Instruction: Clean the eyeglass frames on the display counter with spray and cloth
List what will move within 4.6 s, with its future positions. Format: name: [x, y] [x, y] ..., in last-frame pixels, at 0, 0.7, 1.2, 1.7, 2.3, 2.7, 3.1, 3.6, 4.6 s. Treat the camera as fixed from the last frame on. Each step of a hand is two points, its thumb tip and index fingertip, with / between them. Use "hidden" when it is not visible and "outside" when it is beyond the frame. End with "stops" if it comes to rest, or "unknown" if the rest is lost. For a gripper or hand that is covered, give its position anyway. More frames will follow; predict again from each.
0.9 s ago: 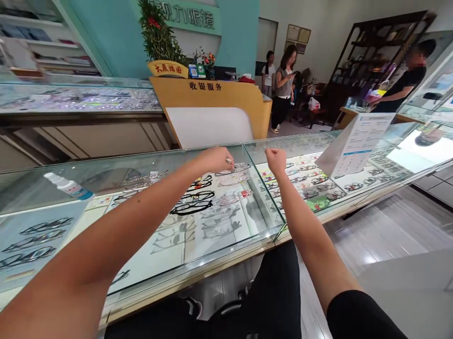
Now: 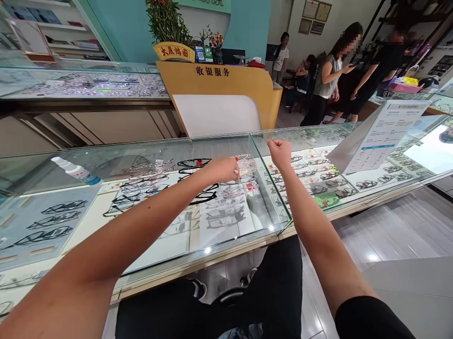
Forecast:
clear pinkish eyeglass frames: hidden hidden [245, 160] [210, 144] [64, 78] [88, 90] [112, 94] [131, 103] [68, 70]
beige cleaning cloth: hidden hidden hidden hidden [39, 128] [77, 134] [84, 136] [103, 140] [62, 128]
left hand: [236, 181]/[237, 180] [239, 172]/[239, 170] [237, 168]/[238, 166] unknown
right hand: [270, 142]/[279, 150] [269, 143]/[279, 151] [270, 143]/[280, 151] [253, 142]/[266, 150] [56, 84]/[108, 104] [67, 88]/[123, 109] [167, 64]/[172, 73] [124, 87]/[133, 70] [181, 112]/[170, 96]

